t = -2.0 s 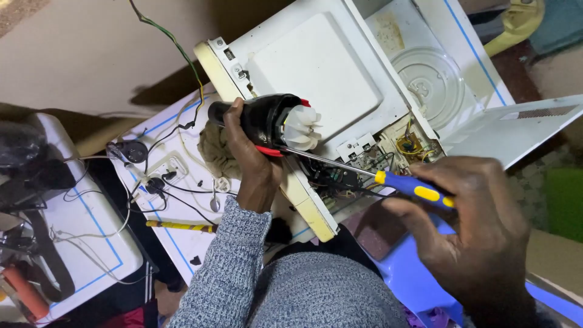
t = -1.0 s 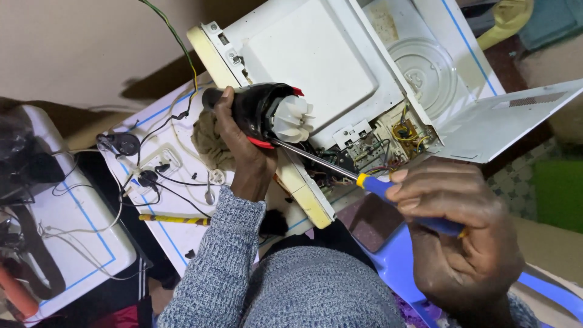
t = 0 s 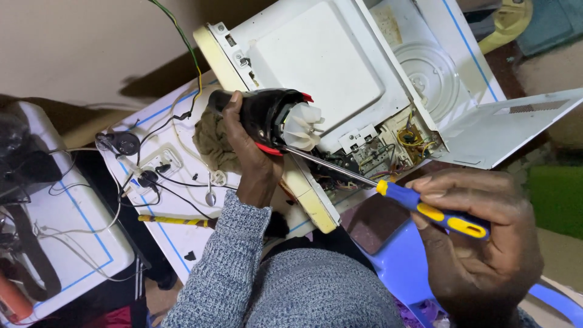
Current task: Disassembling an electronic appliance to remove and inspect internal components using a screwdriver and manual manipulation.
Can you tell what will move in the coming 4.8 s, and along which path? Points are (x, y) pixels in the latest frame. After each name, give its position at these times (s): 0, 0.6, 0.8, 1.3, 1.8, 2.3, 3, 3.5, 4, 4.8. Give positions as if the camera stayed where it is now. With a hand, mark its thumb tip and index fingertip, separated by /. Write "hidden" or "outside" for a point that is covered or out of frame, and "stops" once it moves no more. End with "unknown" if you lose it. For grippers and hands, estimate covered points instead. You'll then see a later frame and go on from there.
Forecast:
black and red hair dryer housing: (262, 117) (263, 117) (263, 118) (259, 131) (258, 131) (253, 129) (255, 132) (255, 131) stops
blue and yellow screwdriver: (383, 187) (388, 191) (424, 194) (422, 194) (332, 164) (364, 154) (385, 184) (384, 181) (390, 164) (397, 150)
motor, fan and heating coil assembly: (298, 125) (297, 125) (297, 125) (291, 149) (291, 148) (284, 151) (284, 152) (284, 151) (285, 143) (287, 140)
left hand: (235, 97)/(252, 98) (235, 98)/(253, 96) (235, 97)/(251, 96) (237, 111)/(259, 106) (234, 105)/(262, 107) (229, 104)/(254, 106) (229, 108)/(259, 108) (230, 107)/(256, 106) (230, 104)/(239, 111) (231, 102)/(252, 108)
right hand: (418, 203)/(436, 199) (403, 201)/(414, 197) (449, 212)/(459, 196) (413, 225)/(413, 204) (279, 170)/(309, 128) (306, 173)/(341, 153) (399, 195)/(401, 190) (392, 190)/(398, 187) (402, 177)/(406, 166) (456, 153)/(438, 149)

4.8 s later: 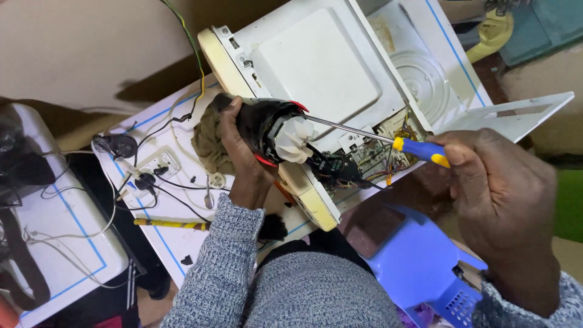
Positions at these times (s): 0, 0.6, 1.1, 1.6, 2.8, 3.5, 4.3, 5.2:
blue and yellow screwdriver: (399, 144) (403, 138) (403, 145) (402, 150) (399, 151) (399, 148) (399, 149) (436, 149)
right hand: (456, 144)/(438, 142) (440, 159)/(455, 160) (424, 150)/(430, 147) (416, 156)/(457, 149) (440, 156)/(434, 149) (418, 162)/(450, 138) (419, 163)/(452, 148) (484, 156)/(482, 144)

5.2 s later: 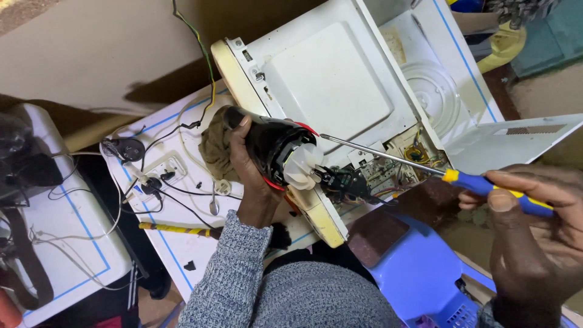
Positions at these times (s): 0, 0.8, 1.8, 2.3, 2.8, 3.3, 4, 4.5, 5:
black and red hair dryer housing: (271, 145) (269, 145) (272, 143) (274, 142) (272, 142) (275, 139) (271, 158) (266, 151) (266, 151)
blue and yellow screwdriver: (451, 176) (320, 130) stops
motor, fan and heating coil assembly: (300, 165) (300, 165) (301, 164) (305, 161) (303, 161) (316, 153) (340, 182) (349, 179) (346, 182)
left hand: (248, 122)/(275, 121) (250, 117)/(274, 117) (252, 119)/(269, 119) (251, 117)/(262, 117) (253, 116)/(265, 113) (253, 117)/(262, 116) (239, 142)/(255, 140) (324, 213)/(320, 199) (351, 218)/(334, 199)
right hand: (501, 189)/(499, 174) (334, 142)/(339, 133) (318, 135)/(304, 140) (366, 151)/(369, 139) (284, 184)/(318, 146) (311, 176)/(339, 151) (365, 215)/(378, 184) (376, 219)/(388, 189) (362, 223)/(378, 194)

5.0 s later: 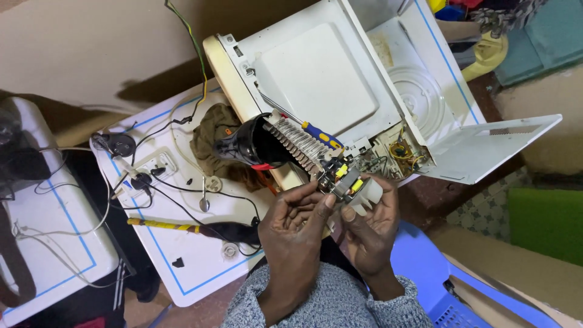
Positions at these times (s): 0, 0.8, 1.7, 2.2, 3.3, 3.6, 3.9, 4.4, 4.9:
motor, fan and heating coil assembly: (329, 168) (326, 169) (344, 182) (311, 205) (311, 201) (314, 204) (329, 176) (322, 91) (334, 95)
left hand: (333, 200)/(318, 184) (322, 204)/(315, 198) (305, 219)/(304, 207) (316, 222)/(312, 216) (320, 222)/(322, 208) (341, 216)/(316, 217) (352, 203)/(341, 193) (357, 101)/(339, 91) (363, 112)/(335, 83)
right hand: (345, 207)/(360, 180) (330, 215)/(359, 186) (336, 237)/(369, 210) (323, 260)/(338, 226) (327, 216)/(327, 214) (340, 190)/(341, 193) (368, 169)/(362, 169) (399, 128)/(383, 127) (406, 110)/(396, 109)

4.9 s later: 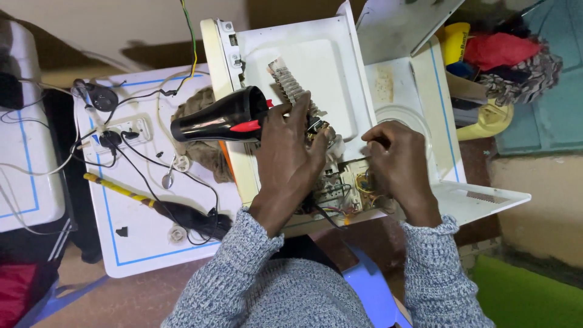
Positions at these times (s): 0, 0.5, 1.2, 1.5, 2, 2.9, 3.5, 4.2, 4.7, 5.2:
black and red hair dryer housing: (228, 118) (228, 118) (228, 118) (228, 118) (225, 125) (220, 213) (163, 223) (128, 228) (121, 228) (122, 233)
motor, fan and heating coil assembly: (306, 109) (306, 117) (306, 117) (306, 117) (302, 125) (341, 198) (253, 255) (168, 239) (150, 223) (131, 210)
left hand: (322, 133)/(305, 97) (259, 172)/(259, 161) (200, 197)/(197, 193) (194, 177)/(190, 164) (211, 155)/(213, 101) (240, 220)/(189, 179) (168, 232)/(147, 189) (132, 246)/(106, 202) (126, 250)/(98, 206) (123, 259)/(99, 212)
right hand: (373, 144)/(363, 141) (314, 97)/(306, 95) (317, 99)/(310, 89) (330, 100)/(322, 89) (308, 153)/(324, 120) (329, 231)/(354, 219) (275, 293)/(307, 257) (222, 267)/(256, 232) (210, 245)/(237, 218) (181, 218)/(201, 204)

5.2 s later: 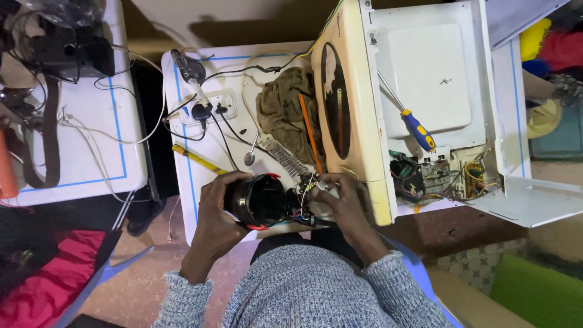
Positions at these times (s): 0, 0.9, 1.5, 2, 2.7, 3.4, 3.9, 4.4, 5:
black and red hair dryer housing: (256, 200) (286, 201) (287, 174) (288, 159) (290, 163) (281, 173) (273, 180) (275, 179) (278, 167)
motor, fan and heating coil assembly: (302, 176) (281, 202) stops
small black plastic piece: (204, 204) (204, 204) (204, 204) (205, 203) (210, 182) hidden hidden hidden hidden
left hand: (263, 225)/(248, 178) (290, 222)/(277, 188) (210, 209)/(194, 204) (214, 203)/(199, 197) (207, 186)/(206, 181) (272, 173)/(270, 166) (264, 171)/(270, 167) (256, 168)/(258, 167) (271, 158)/(261, 142)
right hand: (310, 191)/(318, 179) (303, 198)/(305, 192) (297, 185)/(303, 189) (310, 169)/(313, 179) (312, 155)/(312, 166) (293, 165)/(301, 169) (266, 182)/(262, 168) (307, 167)/(311, 168) (307, 175)/(313, 170)

